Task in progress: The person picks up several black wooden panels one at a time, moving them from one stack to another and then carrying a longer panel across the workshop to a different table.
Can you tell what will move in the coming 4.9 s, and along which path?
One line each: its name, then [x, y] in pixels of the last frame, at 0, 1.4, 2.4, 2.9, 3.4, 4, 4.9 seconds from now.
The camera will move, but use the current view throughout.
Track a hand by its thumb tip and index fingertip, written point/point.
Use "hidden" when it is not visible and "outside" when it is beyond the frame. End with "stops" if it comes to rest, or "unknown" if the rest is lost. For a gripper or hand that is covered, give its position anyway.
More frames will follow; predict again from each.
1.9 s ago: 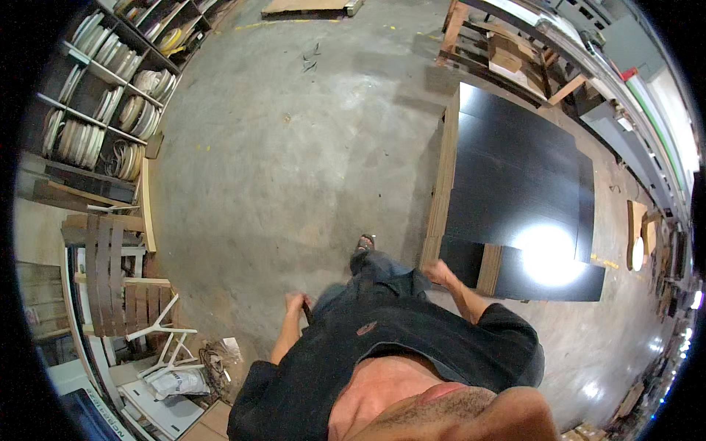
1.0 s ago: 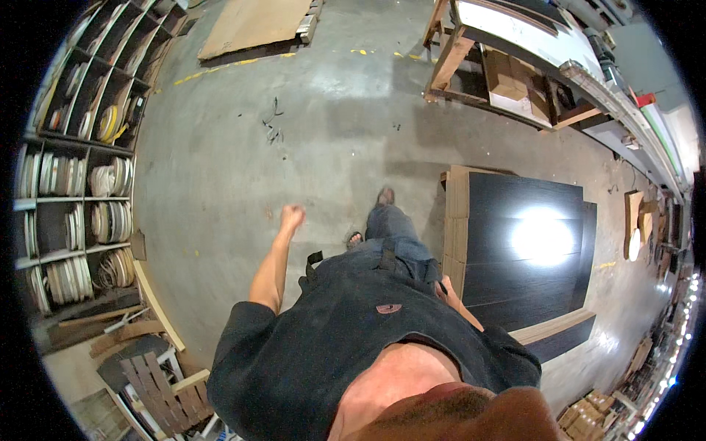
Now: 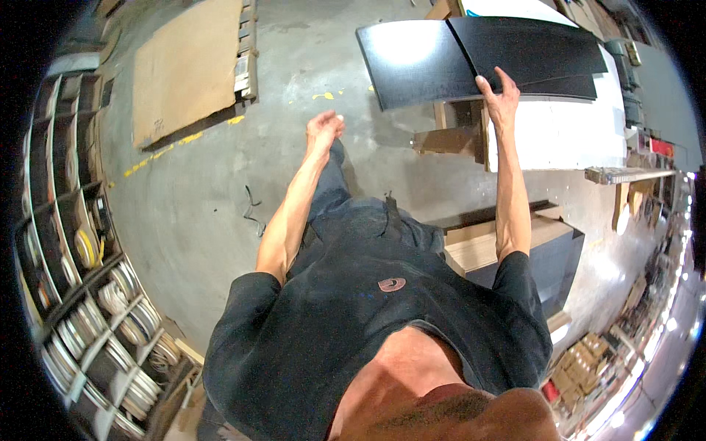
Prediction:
single black wood-grain panel: [529, 53] [531, 89] [520, 50] [510, 48] [510, 52] outside outside
left hand: [339, 117]/[335, 113] outside outside outside outside outside outside
right hand: [479, 81]/[499, 70] [579, 116]/[565, 106] [553, 62]/[539, 54] [548, 48]/[533, 43] [552, 65]/[543, 44] [608, 87]/[624, 84] [636, 85]/[634, 78]

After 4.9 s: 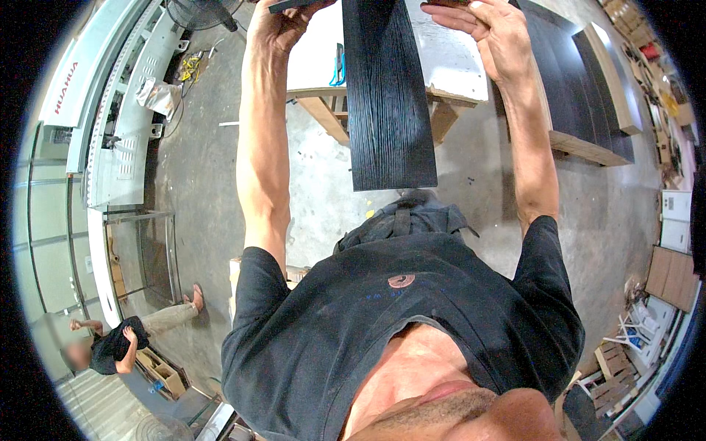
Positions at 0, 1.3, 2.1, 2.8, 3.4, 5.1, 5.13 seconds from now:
single black wood-grain panel: [292, 4] [320, 11] [316, 9] [356, 8] [380, 26] [295, 98] [295, 98]
left hand: outside outside outside [293, 33]/[305, 17] [328, 73]/[331, 58] [336, 162]/[334, 163] [340, 164]/[344, 164]
right hand: outside [476, 8]/outside [482, 9]/outside [450, 3]/outside [440, 20]/[421, 20] [431, 145]/[429, 147] [427, 144]/[426, 146]

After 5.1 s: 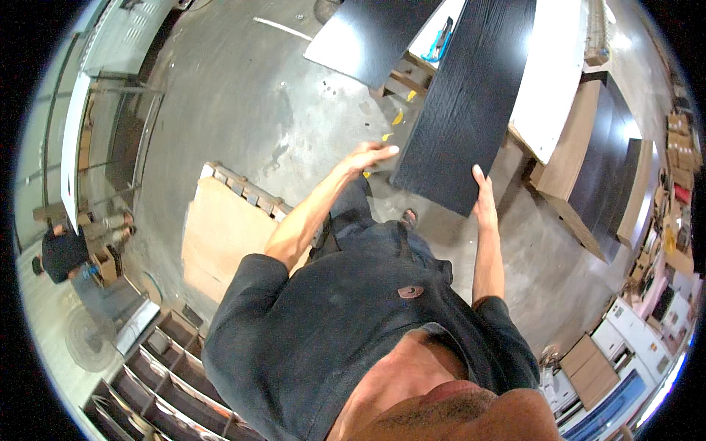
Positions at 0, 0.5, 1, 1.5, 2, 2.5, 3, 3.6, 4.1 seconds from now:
stack of long black panels: [474, 90] [516, 219] [548, 265] [563, 262] [552, 135] [543, 130] [506, 158] [503, 183] [511, 181]
left hand: [388, 140]/[387, 138] [492, 266]/[476, 188] [563, 279]/[540, 179] [551, 279]/[559, 221] [452, 235]/[455, 203] [466, 233]/[453, 207] [474, 228]/[453, 208] [473, 224]/[451, 203] [474, 227]/[458, 208]
right hand: [478, 169]/[471, 164] [520, 201]/[497, 180] [553, 197]/[533, 176] [533, 205]/[515, 175] [457, 175]/[429, 162] [449, 175]/[424, 165] [450, 178]/[426, 167] [463, 182]/[437, 170] [463, 184]/[437, 172]

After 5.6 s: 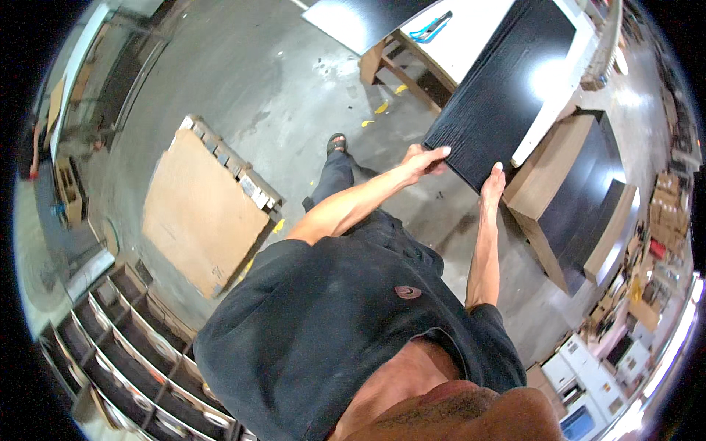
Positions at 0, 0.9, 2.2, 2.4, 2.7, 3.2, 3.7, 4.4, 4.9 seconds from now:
single black wood-grain panel: [370, 15] [370, 15] outside outside outside outside outside outside outside
stack of long black panels: [510, 88] [536, 55] outside stops
blue utility knife: [431, 28] [443, 31] [308, 36] [314, 22] outside outside outside outside outside
left hand: [445, 156]/[442, 156] [430, 50]/[430, 36] [324, 31]/[319, 36] [333, 22]/[329, 25] outside outside outside outside outside
right hand: [501, 166]/[494, 169] [496, 173]/[489, 177] [383, 55]/[363, 28] [379, 60]/[364, 27] outside outside outside [387, 19]/outside outside

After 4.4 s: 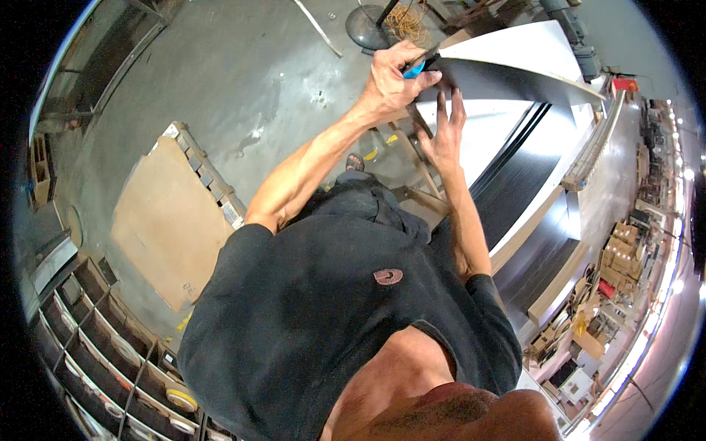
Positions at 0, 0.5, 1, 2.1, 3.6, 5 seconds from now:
single black wood-grain panel: [510, 83] [476, 87] [449, 76] [401, 89] stops
blue utility knife: [416, 69] [383, 83] [368, 83] [366, 122] [384, 110] [384, 106]
left hand: [437, 79]/[437, 63] [401, 94]/[399, 79] [388, 91]/[388, 76] [372, 122]/[352, 102] [401, 122]/[374, 101] [401, 125]/[372, 99]
right hand: [422, 126]/[445, 94] [474, 88]/[477, 73] [463, 79]/[464, 68] [405, 91]/[380, 82] stops

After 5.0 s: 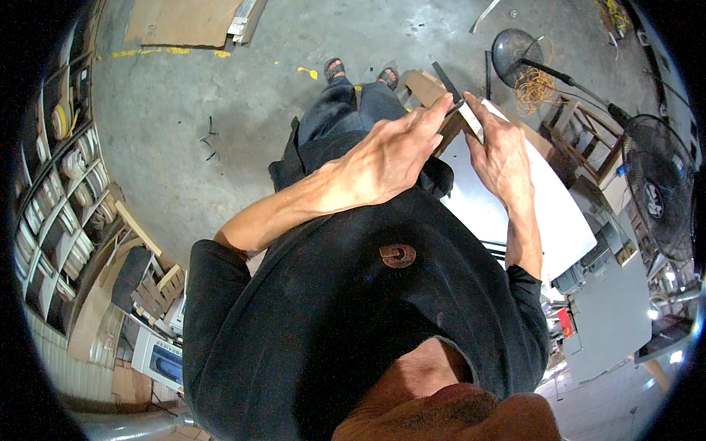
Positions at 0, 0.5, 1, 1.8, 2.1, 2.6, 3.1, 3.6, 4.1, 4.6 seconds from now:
single black wood-grain panel: [471, 117] [474, 114] [478, 108] [471, 112] [443, 115] [480, 104] stops
blue utility knife: [448, 112] [456, 107] [418, 137] [453, 104] [380, 132] [424, 118] [460, 103] [463, 106] [421, 134] [460, 104]
left hand: [433, 142]/[450, 94] [442, 133]/[449, 91] [461, 111]/[477, 91] [442, 128]/[445, 84] [427, 104]/[426, 75] [437, 111]/[441, 62] [449, 130]/[453, 81] [450, 124]/[449, 81] [461, 112]/[462, 78] [449, 123]/[450, 76]
right hand: [472, 131]/[467, 93] [478, 130]/[475, 98] [480, 126]/[476, 95] [476, 130]/[474, 97] [468, 141]/[459, 108] [483, 122]/[483, 100] stops

